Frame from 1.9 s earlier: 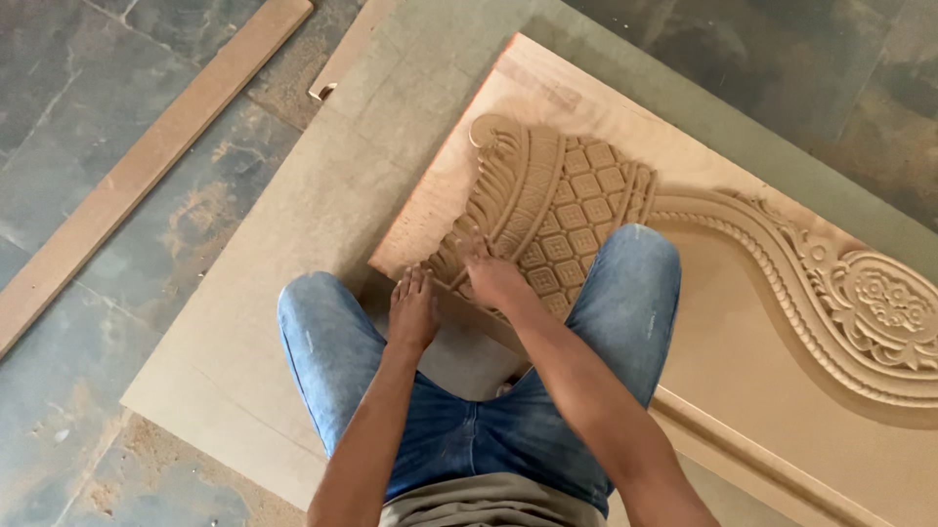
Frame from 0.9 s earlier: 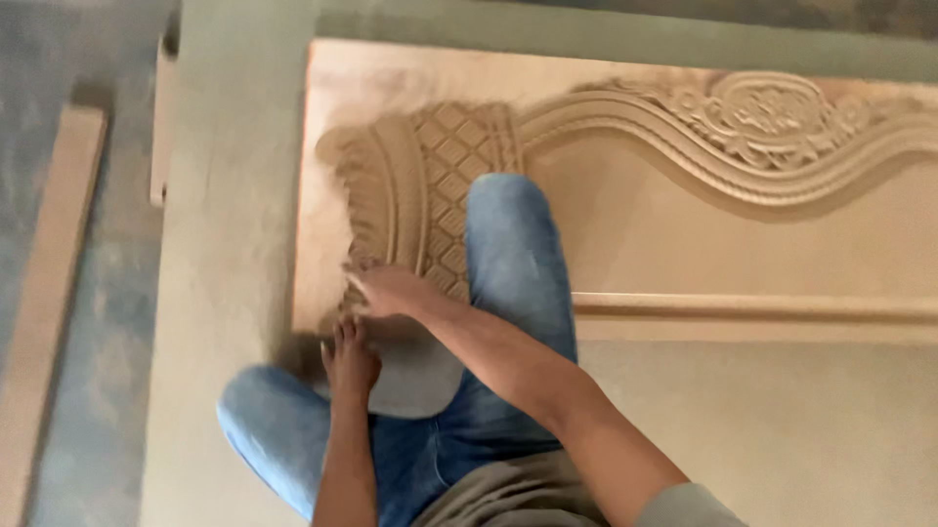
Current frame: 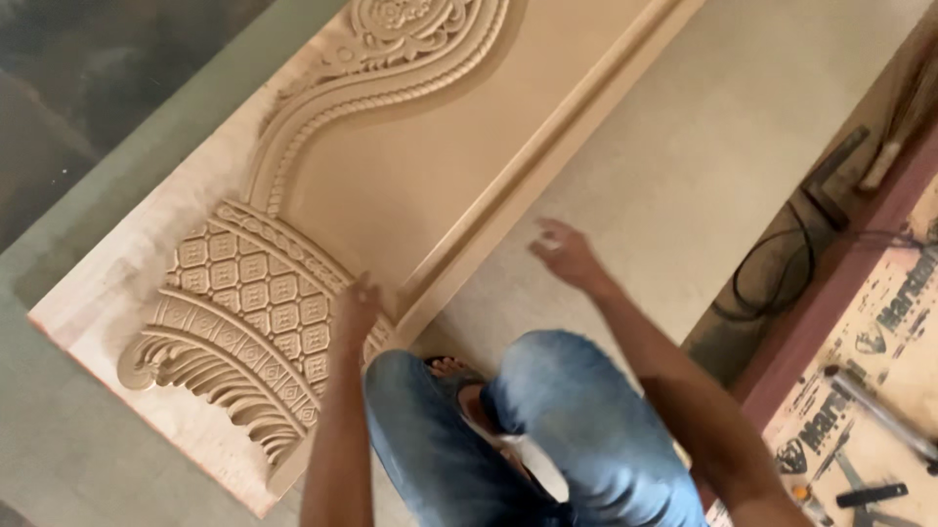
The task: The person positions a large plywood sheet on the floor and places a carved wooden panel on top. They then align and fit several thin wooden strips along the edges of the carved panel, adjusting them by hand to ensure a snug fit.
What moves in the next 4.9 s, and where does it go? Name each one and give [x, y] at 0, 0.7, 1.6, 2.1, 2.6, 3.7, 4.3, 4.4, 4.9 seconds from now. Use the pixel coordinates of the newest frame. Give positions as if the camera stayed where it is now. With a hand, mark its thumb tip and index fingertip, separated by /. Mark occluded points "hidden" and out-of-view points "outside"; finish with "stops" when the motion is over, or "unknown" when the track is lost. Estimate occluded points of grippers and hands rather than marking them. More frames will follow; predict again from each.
carved wooden panel: [403, 168] [403, 168] [403, 168] [518, 156] [531, 175] [452, 176] stops
left hand: [375, 285]/[368, 272] [498, 279]/[459, 252] [432, 75]/[417, 71] [419, 53]/[399, 41] [422, 64]/[402, 52] [465, 152]/[434, 125] [549, 264]/[551, 254] [557, 267]/[558, 258] [616, 199]/[610, 193]
right hand: [527, 243]/[536, 215] [562, 166]/[566, 179] [497, 31]/[499, 28] [448, 4]/outside [432, 22]/outside [602, 112]/[606, 108] [603, 281]/[602, 279] [611, 286]/[610, 279] [724, 180]/[715, 176]

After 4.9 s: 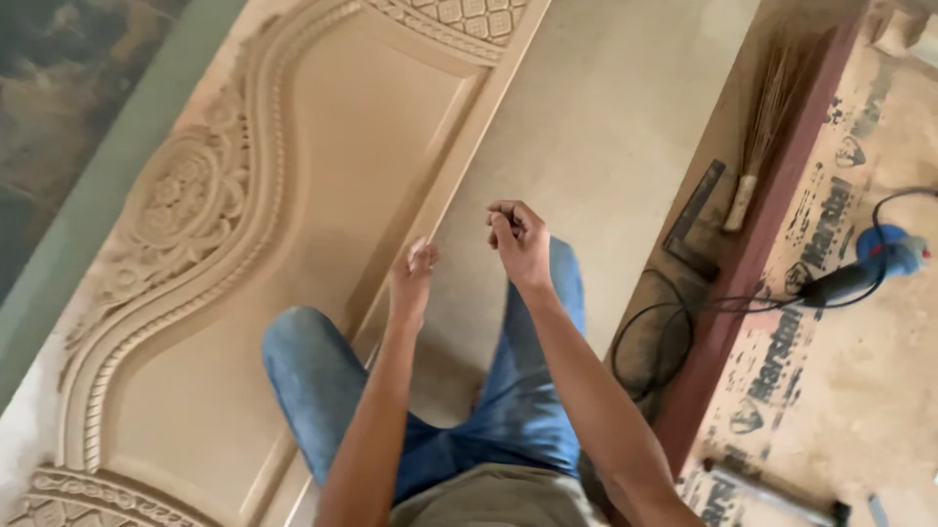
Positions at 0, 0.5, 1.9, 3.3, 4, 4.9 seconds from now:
carved wooden panel: [308, 234] [308, 234] [346, 73] [415, 146] [424, 149] [424, 151]
left hand: [425, 254]/[426, 243] [516, 52]/[503, 30] [513, 46]/[491, 7] [526, 55]/[535, 56] [527, 52]/[534, 59] [528, 59]/[534, 66]
right hand: [498, 220]/[491, 216] [557, 54]/[568, 40] [564, 73]/[582, 51] outside outside outside

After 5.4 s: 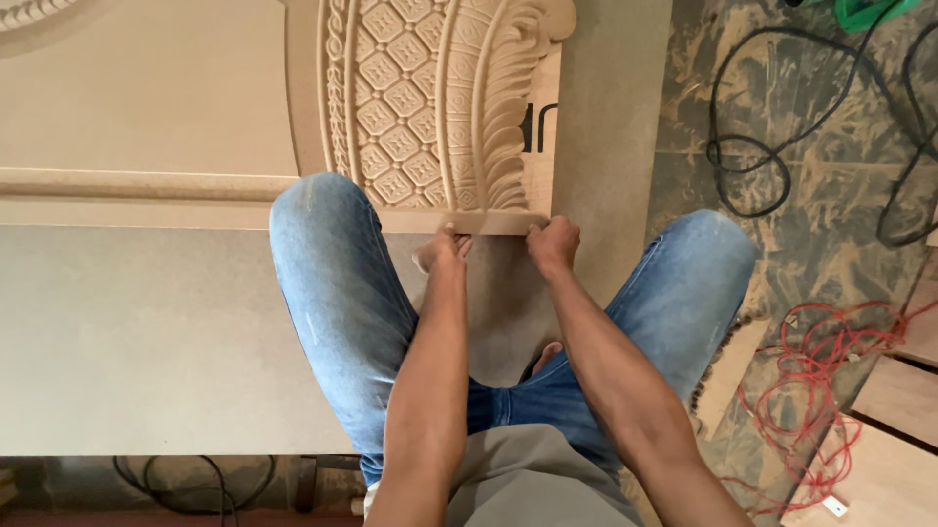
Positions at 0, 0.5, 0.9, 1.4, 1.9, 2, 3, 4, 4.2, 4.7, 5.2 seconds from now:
carved wooden panel: [278, 117] [277, 117] [265, 99] [254, 95] [259, 92] [261, 91] [236, 117] [243, 96] [240, 79] [230, 62] [201, 74]
left hand: [451, 222]/[454, 230] [438, 211]/[393, 209] [481, 216]/[478, 192] [479, 209]/[475, 193] [479, 207]/[475, 194] [479, 207]/[473, 195] [475, 221]/[468, 201] [456, 222]/[452, 209] stops
right hand: [531, 228]/[547, 228] [526, 224]/[543, 204] [516, 221]/[533, 219] [513, 216]/[532, 214] [511, 219]/[532, 216] [510, 220]/[530, 215] [481, 234]/[495, 199] [482, 238]/[489, 212] stops

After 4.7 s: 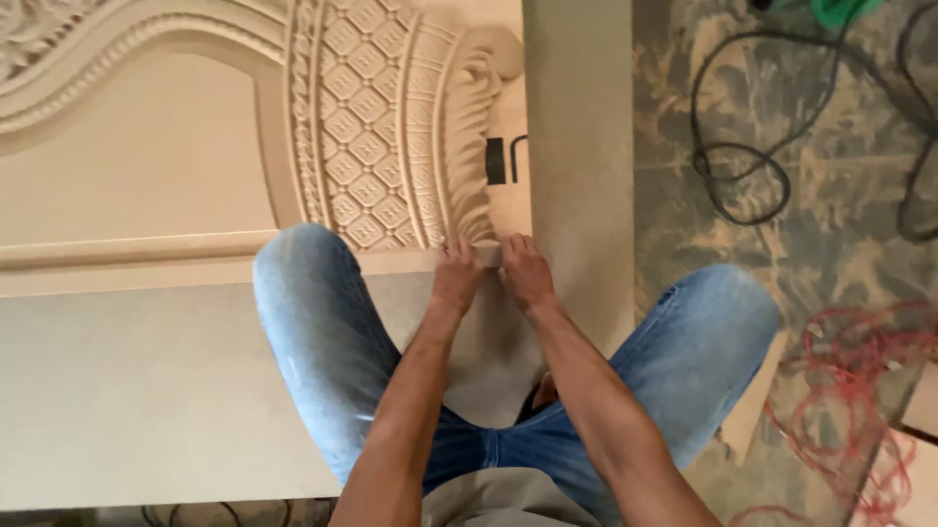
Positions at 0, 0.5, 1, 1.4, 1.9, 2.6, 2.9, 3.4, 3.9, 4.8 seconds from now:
carved wooden panel: [242, 139] [218, 155] [183, 169] [206, 168] [244, 170] [244, 170] [244, 170] [164, 138] [136, 155] [51, 172]
left hand: [471, 263]/[466, 247] [471, 263]/[466, 247] [464, 250]/[455, 233] [467, 252]/[460, 238] [418, 255]/[420, 252] [197, 314]/[174, 337] [89, 317]/[50, 332] [74, 296]/[45, 311] [65, 291]/[41, 305] [56, 293]/[39, 306]
right hand: [503, 267]/[502, 241] [498, 267]/[496, 241] [479, 260]/[483, 233] [483, 256]/[484, 229] [342, 203]/[352, 177] [194, 281]/[166, 257] [97, 290]/[57, 272] [12, 303]/outside [4, 299]/outside outside

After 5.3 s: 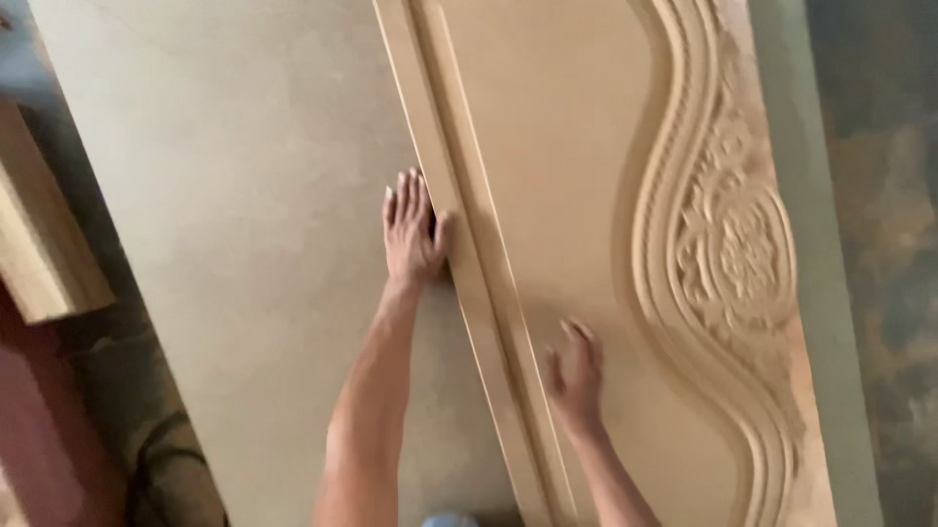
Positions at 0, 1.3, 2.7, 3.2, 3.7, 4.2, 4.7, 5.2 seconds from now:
carved wooden panel: [601, 263] outside outside outside outside outside outside outside
left hand: [448, 214]/[421, 181] outside outside outside outside outside outside outside
right hand: [554, 349]/[571, 325] outside outside outside outside outside outside outside

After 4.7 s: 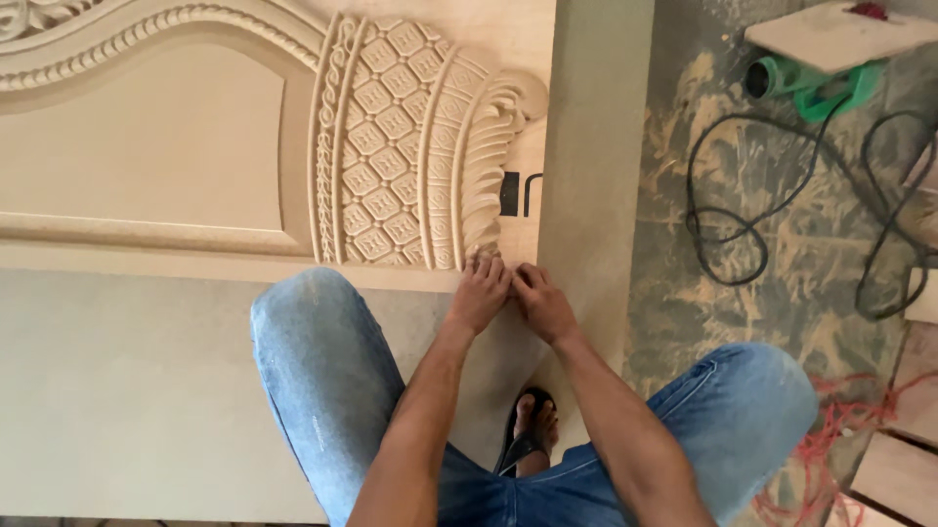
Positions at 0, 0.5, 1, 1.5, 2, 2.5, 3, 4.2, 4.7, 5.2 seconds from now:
carved wooden panel: [256, 146] [237, 181] [289, 98] stops
left hand: [507, 289]/[503, 266] [513, 280]/[520, 256] [266, 186]/[256, 173] [106, 321]/[112, 313] [33, 304]/[31, 307] outside outside outside outside outside
right hand: [518, 297]/[508, 274] [521, 290]/[527, 258] [331, 217]/[326, 196] [160, 297]/[151, 286] outside outside outside outside outside outside

